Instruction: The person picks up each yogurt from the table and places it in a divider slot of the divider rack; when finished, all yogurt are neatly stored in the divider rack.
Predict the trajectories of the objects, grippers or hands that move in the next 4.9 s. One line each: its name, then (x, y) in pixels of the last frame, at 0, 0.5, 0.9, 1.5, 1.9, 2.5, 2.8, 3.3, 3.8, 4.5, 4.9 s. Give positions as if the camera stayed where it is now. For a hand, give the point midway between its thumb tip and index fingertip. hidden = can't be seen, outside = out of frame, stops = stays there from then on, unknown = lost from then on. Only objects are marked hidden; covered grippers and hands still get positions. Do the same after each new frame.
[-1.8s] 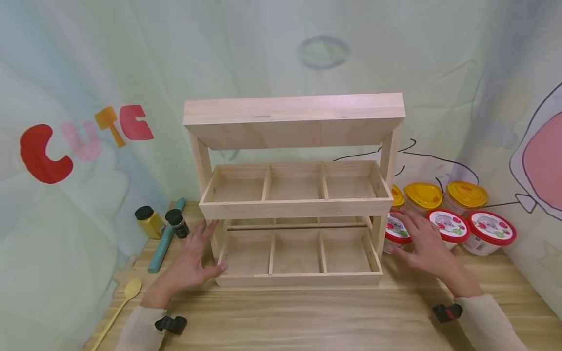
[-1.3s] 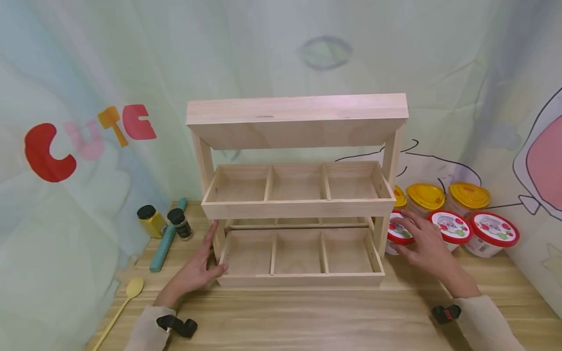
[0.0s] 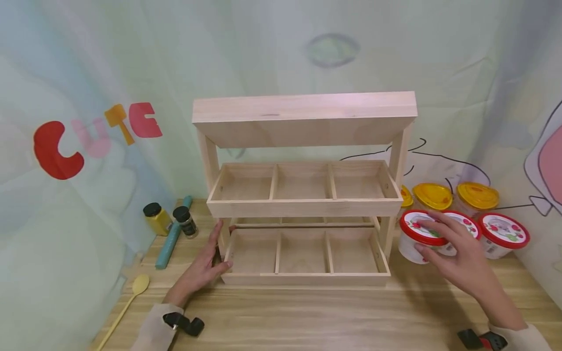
red-lidded yogurt cup: (421, 237) (409, 243) (386, 247) (351, 246) (328, 247) (308, 244) (294, 243) (278, 239) (262, 241) (255, 247) (256, 250)
right hand: (404, 235) (393, 243) (373, 247) (337, 249) (314, 249) (295, 247) (281, 246) (265, 241) (250, 243) (243, 252) (246, 257)

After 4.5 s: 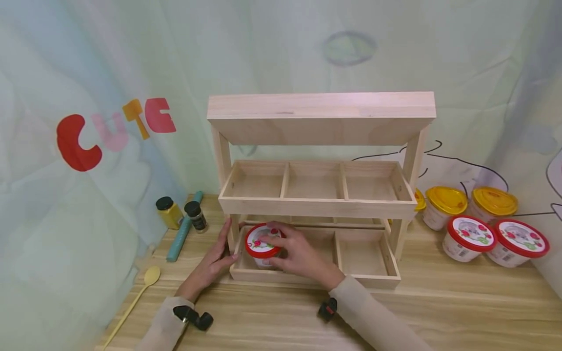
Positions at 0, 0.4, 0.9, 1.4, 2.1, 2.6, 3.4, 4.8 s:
right hand: (252, 249) (255, 254) (270, 248) (305, 248) (345, 242) (370, 243) (429, 239) (457, 225)

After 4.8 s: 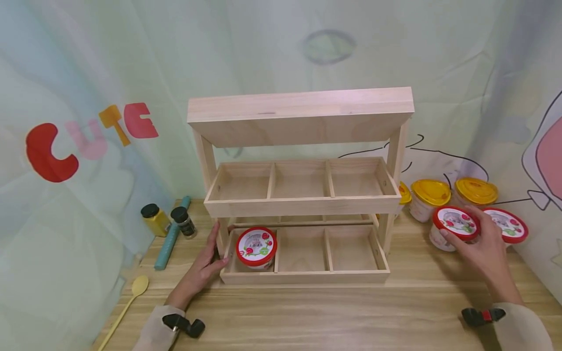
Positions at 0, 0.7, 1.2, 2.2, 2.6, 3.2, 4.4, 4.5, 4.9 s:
red-lidded yogurt cup: (453, 228) (452, 227) (453, 226) (458, 233) (444, 240) (419, 247) (368, 248) (364, 248) (347, 247)
right hand: (442, 217) (431, 222) (433, 222) (441, 224) (425, 233) (402, 245) (353, 245) (349, 244) (334, 244)

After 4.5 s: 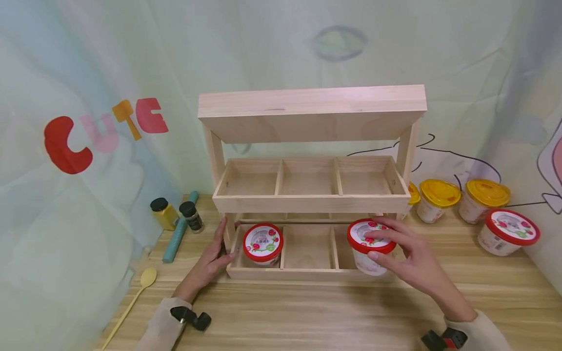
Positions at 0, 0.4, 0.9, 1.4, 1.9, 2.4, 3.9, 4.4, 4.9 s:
red-lidded yogurt cup: (371, 247) (354, 245) (335, 242) (319, 243) (313, 243) (314, 247) stops
right hand: (355, 243) (341, 243) (322, 238) (308, 240) (300, 240) (299, 255) (341, 250) (368, 250) (396, 244)

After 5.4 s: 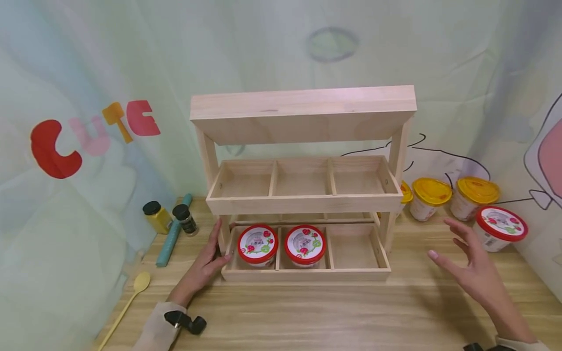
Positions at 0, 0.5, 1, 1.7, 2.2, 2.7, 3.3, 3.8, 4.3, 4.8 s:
red-lidded yogurt cup: (498, 228) (498, 228) (498, 228) (498, 228) (497, 228) (496, 227) (498, 227) (498, 230) (498, 229) (483, 229)
right hand: (424, 233) (457, 229) (484, 227) (497, 219) (486, 215) (479, 216) (481, 218) (479, 219) (480, 220) (463, 221)

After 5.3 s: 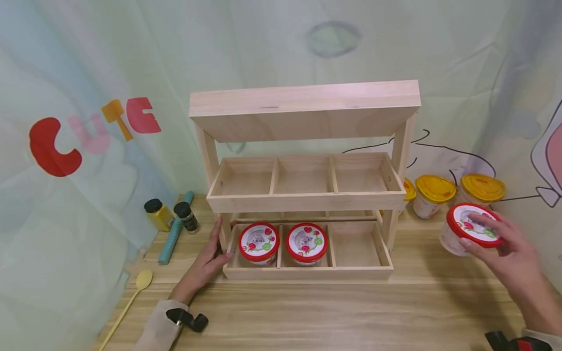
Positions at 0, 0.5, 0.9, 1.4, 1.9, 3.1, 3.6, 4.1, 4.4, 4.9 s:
red-lidded yogurt cup: (472, 229) (446, 234) (431, 235) (410, 240) (388, 242) (359, 238) stops
right hand: (452, 223) (430, 230) (416, 233) (395, 238) (373, 243) (342, 239) (338, 242) (343, 239) (350, 235) (374, 223)

